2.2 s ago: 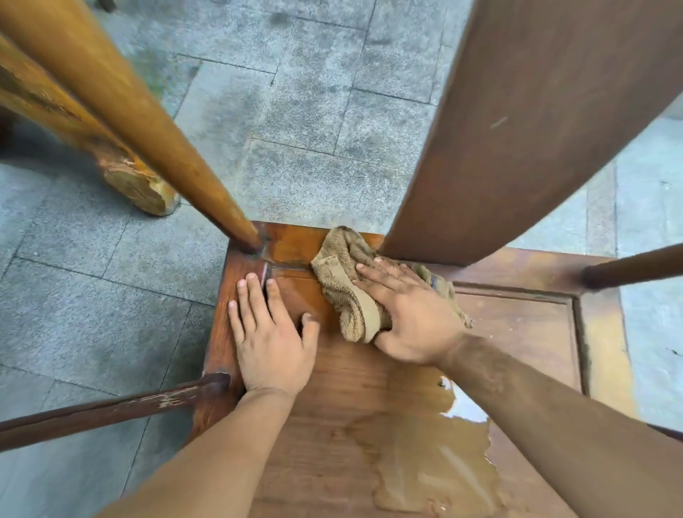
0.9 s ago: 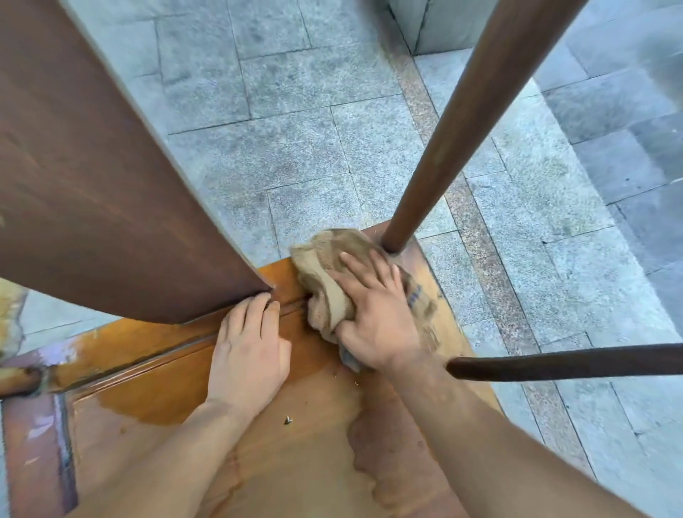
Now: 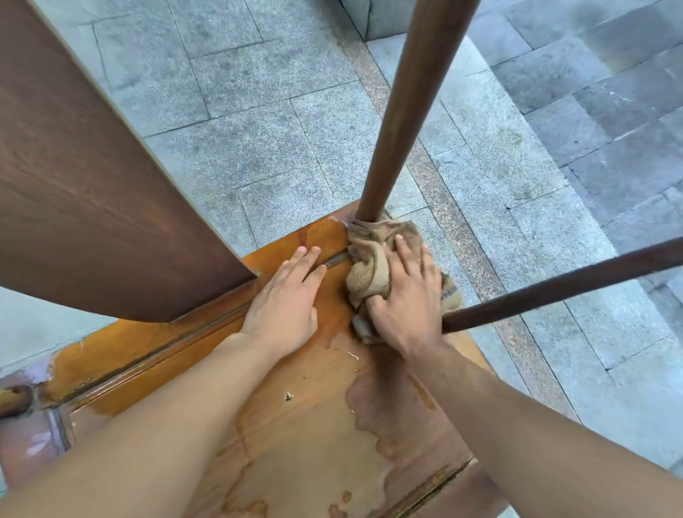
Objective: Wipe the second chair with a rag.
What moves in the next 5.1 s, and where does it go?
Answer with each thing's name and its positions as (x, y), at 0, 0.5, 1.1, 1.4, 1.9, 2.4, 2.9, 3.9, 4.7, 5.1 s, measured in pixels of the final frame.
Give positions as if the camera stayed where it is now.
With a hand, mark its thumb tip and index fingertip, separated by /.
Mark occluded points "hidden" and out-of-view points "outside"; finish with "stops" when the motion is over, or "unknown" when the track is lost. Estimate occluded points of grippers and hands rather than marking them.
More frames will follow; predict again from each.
tan cloth rag with blue stripe: (391, 276) (474, 394) (428, 409) (345, 319) (232, 361) (77, 450) (64, 506) outside (176, 435) (285, 364)
left hand: (308, 298)/(323, 256) (365, 318)/(385, 281) (345, 310)/(351, 283) (250, 337)/(260, 314) (124, 459)/(120, 418) outside outside outside outside (187, 459)/(170, 423)
right hand: (373, 300)/(380, 244) (456, 418)/(469, 355) (398, 435)/(409, 363) (328, 347)/(335, 283) (244, 391)/(188, 355) (99, 473)/(14, 463) outside outside (208, 428)/(155, 475) (313, 381)/(259, 376)

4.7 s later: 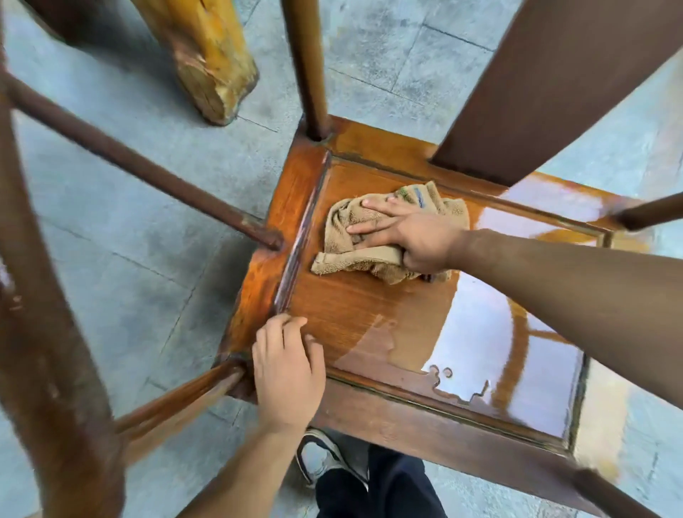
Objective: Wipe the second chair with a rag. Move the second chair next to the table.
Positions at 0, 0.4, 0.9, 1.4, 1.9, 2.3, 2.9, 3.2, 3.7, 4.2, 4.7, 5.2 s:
tan cloth rag with blue stripe: (388, 233) (487, 258) (494, 338) (406, 353) (521, 450) (471, 429) (320, 398) (327, 423) (447, 433) (384, 439) outside outside
left hand: (308, 331)/(305, 317) (386, 251)/(388, 223) (377, 256)/(391, 230) (353, 287)/(360, 250) (446, 345)/(458, 301) (417, 328)/(440, 298) (352, 304)/(363, 278) (332, 340)/(345, 304) (284, 427)/(285, 380) (287, 462)/(276, 408) outside/(479, 502) outside
right hand: (406, 248)/(358, 243) (501, 286)/(456, 250) (459, 350)/(495, 300) (406, 390)/(371, 351) (489, 474)/(529, 435) (447, 471)/(462, 399) (271, 411)/(286, 353) (304, 443)/(278, 397) (442, 458)/(458, 395) (399, 483)/(372, 439) outside outside

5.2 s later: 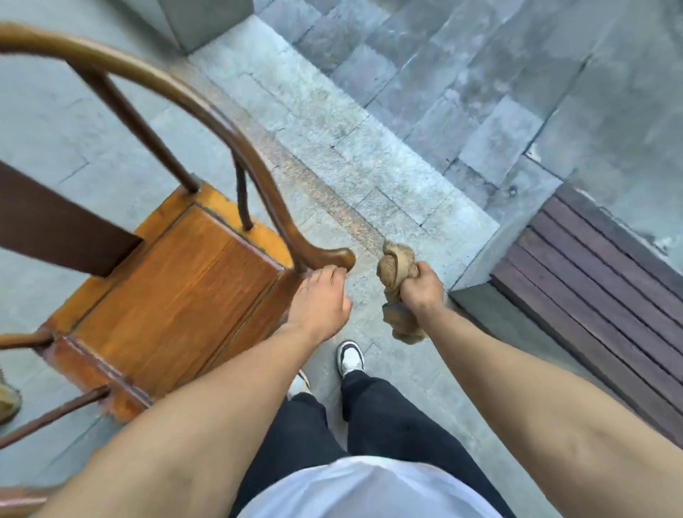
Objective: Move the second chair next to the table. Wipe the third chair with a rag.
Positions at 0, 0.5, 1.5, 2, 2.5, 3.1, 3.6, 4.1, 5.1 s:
tan cloth rag with blue stripe: (399, 290) (451, 129) outside outside outside outside outside outside outside
left hand: (346, 293)/(341, 268) (386, 120)/(375, 96) outside outside outside outside outside outside outside
right hand: (410, 278)/(407, 270) (458, 122)/(451, 109) outside outside outside outside outside outside outside

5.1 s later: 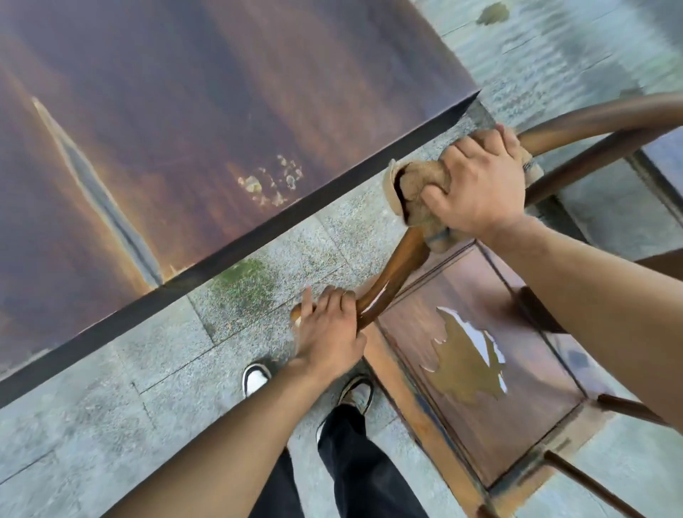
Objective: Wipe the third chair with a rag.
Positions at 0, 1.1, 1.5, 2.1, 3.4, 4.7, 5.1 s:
tan cloth rag with blue stripe: (443, 192) outside outside outside (485, 473) (538, 430) (581, 421)
left hand: (363, 331)/(353, 299) outside outside outside (482, 421)/(511, 416) (549, 386)/(567, 384) (550, 381)/(570, 372)
right hand: (433, 183)/(453, 174) outside outside outside (491, 472)/(504, 493) (540, 411)/(566, 420) (618, 432)/(624, 450)

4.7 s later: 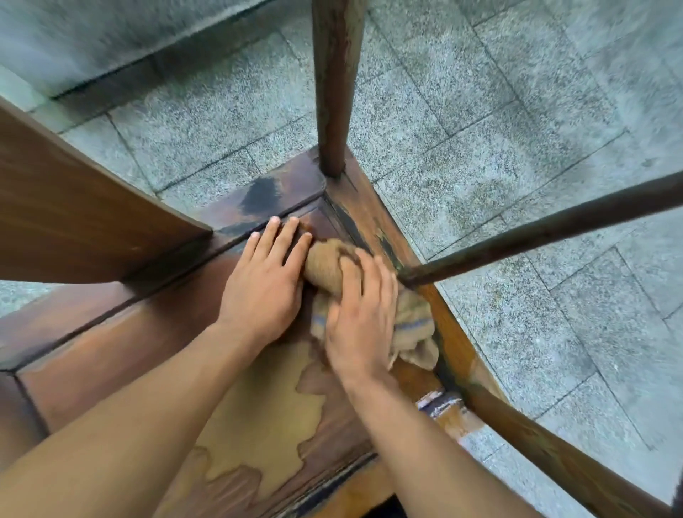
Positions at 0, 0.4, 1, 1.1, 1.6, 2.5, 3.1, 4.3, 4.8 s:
tan cloth rag with blue stripe: (365, 301) (362, 203) (281, 184) (276, 190) (261, 247) (48, 311) (66, 373) outside outside
left hand: (297, 267)/(298, 230) (290, 262)/(281, 218) (236, 305)/(227, 259) (231, 309)/(222, 262) (136, 372)/(115, 328) (55, 407)/outside (112, 455)/(61, 452) outside outside
right hand: (338, 287)/(352, 250) (375, 160)/(402, 153) (247, 180)/(256, 149) (233, 183)/(242, 153) (231, 266)/(241, 227) outside/(12, 290) (51, 428)/(30, 402) outside outside

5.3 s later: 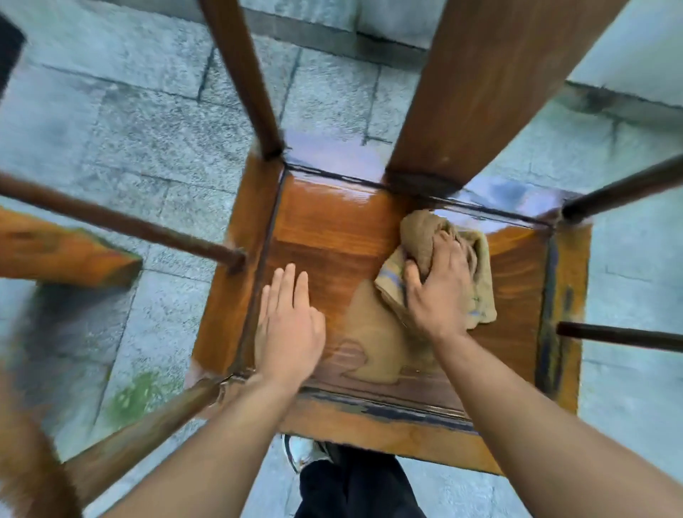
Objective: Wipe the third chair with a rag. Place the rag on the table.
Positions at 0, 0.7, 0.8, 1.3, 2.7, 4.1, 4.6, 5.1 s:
tan cloth rag with blue stripe: (438, 271) (454, 382) (462, 349) (370, 334) (342, 409) (271, 425) outside hidden
left hand: (310, 307)/(299, 273) (374, 235)/(384, 210) (359, 243)/(373, 218) (304, 269)/(314, 239) (251, 471)/(259, 431) (206, 499)/(199, 450) outside unknown
right hand: (414, 263)/(438, 239) (424, 372)/(445, 344) (438, 335)/(467, 315) (349, 379)/(334, 339) (325, 466)/(310, 420) (246, 488)/(231, 449) outside unknown

